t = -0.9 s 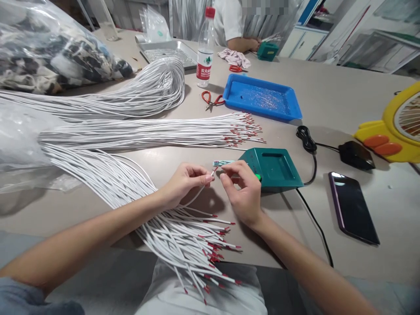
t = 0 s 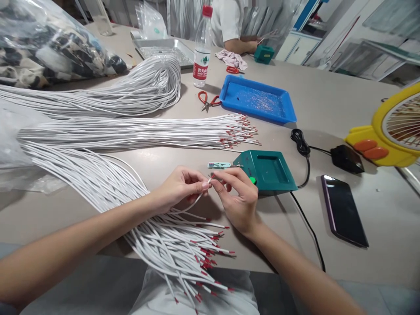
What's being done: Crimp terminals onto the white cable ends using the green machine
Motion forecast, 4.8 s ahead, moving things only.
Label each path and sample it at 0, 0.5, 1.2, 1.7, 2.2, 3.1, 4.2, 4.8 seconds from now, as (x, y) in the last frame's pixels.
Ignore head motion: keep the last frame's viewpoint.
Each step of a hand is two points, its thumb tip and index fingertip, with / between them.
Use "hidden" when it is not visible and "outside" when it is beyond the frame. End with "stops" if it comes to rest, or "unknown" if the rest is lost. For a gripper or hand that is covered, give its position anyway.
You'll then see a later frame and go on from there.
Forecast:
white cable with red tip: (194, 203) (195, 204) (194, 203) (193, 205) (192, 204) (194, 199) (188, 209) (185, 193)
left hand: (213, 185)/(209, 191) (214, 185)/(211, 193) (212, 185)/(209, 193) (213, 186)/(211, 191) (213, 186)/(210, 192) (209, 187)/(206, 196) (212, 192)/(206, 197) (199, 168)/(198, 171)
right hand: (215, 181)/(212, 174) (216, 183)/(215, 183) (218, 181)/(215, 178) (214, 179)/(214, 186) (216, 180)/(213, 179) (212, 184)/(215, 192) (215, 185)/(208, 186) (221, 172)/(219, 174)

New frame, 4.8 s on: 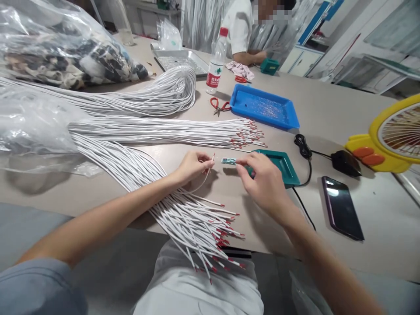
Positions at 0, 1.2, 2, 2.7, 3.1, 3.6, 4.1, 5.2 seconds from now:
white cable with red tip: (202, 183) (202, 188) (204, 186) (203, 200) (172, 130) hidden hidden hidden
left hand: (215, 162)/(213, 165) (217, 170)/(216, 161) (224, 167)/(222, 164) (226, 192)/(227, 193) (180, 135)/(183, 136) (190, 136)/(191, 138) (234, 183)/(230, 188) (228, 180)/(219, 184)
right hand: (237, 164)/(234, 166) (229, 167)/(232, 166) (228, 168)/(226, 161) (237, 172)/(234, 180) (237, 170)/(234, 178) (228, 174)/(227, 183) (230, 170)/(225, 171) (225, 175)/(224, 167)

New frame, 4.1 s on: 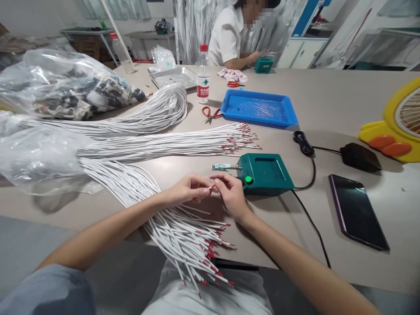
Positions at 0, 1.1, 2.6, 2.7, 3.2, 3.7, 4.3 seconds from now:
left hand: (212, 192)/(214, 197) (211, 189)/(205, 193) (211, 186)/(204, 188) (211, 185)/(204, 189) (211, 185)/(204, 190) (211, 186)/(203, 189) (209, 180)/(205, 186)

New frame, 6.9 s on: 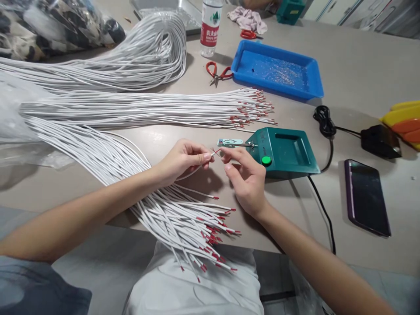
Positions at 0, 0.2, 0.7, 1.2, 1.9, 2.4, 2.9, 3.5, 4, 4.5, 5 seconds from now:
white cable with red tip: (197, 171) (196, 171) (200, 172) (200, 173) (197, 178) (194, 175) (196, 182) (192, 159) (191, 166) stops
left hand: (215, 157)/(211, 165) (215, 157)/(211, 164) (222, 164)/(212, 171) (220, 165)/(214, 171) (206, 167)/(210, 167) (218, 157)/(208, 169) (218, 167)/(213, 177) (209, 149)/(211, 150) (206, 151)/(213, 140) (208, 156)/(211, 146) (210, 158)/(212, 147)
right hand: (227, 164)/(219, 150) (228, 165)/(219, 151) (221, 162)/(219, 160) (222, 164)/(218, 165) (215, 171)/(219, 180) (221, 163)/(213, 153) (221, 166)/(215, 165) (239, 148)/(237, 141) (235, 148)/(238, 146) (237, 148)/(244, 144) (233, 150)/(237, 152)

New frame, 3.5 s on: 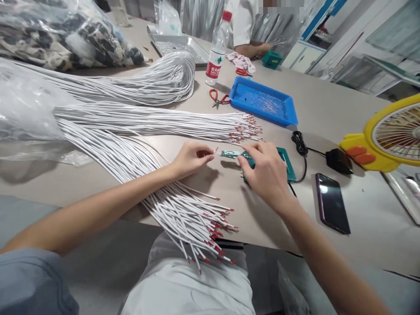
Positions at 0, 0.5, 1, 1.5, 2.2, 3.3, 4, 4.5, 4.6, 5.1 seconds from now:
white cable with red tip: (200, 164) (198, 171) (197, 173) (199, 173) (198, 173) (196, 196) (155, 130) (151, 118) (157, 119) hidden
left hand: (215, 158)/(215, 159) (212, 159)/(217, 151) (213, 163)/(215, 155) (214, 165)/(216, 157) (212, 165)/(214, 159) (224, 208)/(227, 205) (164, 131)/(166, 134) (157, 122)/(162, 120) (165, 124)/(169, 123) (232, 219)/(232, 227)
right hand: (238, 157)/(236, 153) (233, 158)/(235, 157) (234, 158)/(239, 156) (232, 160)/(234, 162) (236, 149)/(233, 140) (220, 173)/(212, 174) (220, 172)/(212, 173) (219, 175)/(210, 175) (218, 174)/(209, 174) (221, 172)/(213, 172)

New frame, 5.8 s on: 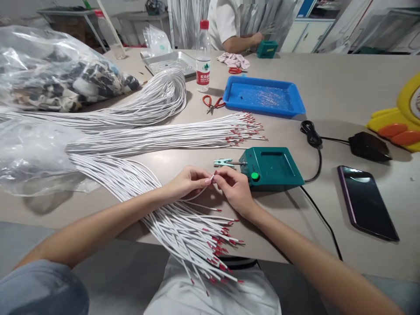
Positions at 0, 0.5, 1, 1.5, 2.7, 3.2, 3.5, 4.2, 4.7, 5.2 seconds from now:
right hand: (214, 176)/(213, 179) (215, 181)/(212, 169) (215, 182)/(213, 179) (218, 184)/(213, 171) (215, 182)/(217, 186) (213, 178)/(213, 183) (215, 178)/(216, 183) (214, 181)/(211, 175) (215, 180)/(213, 178) (215, 180)/(213, 173)

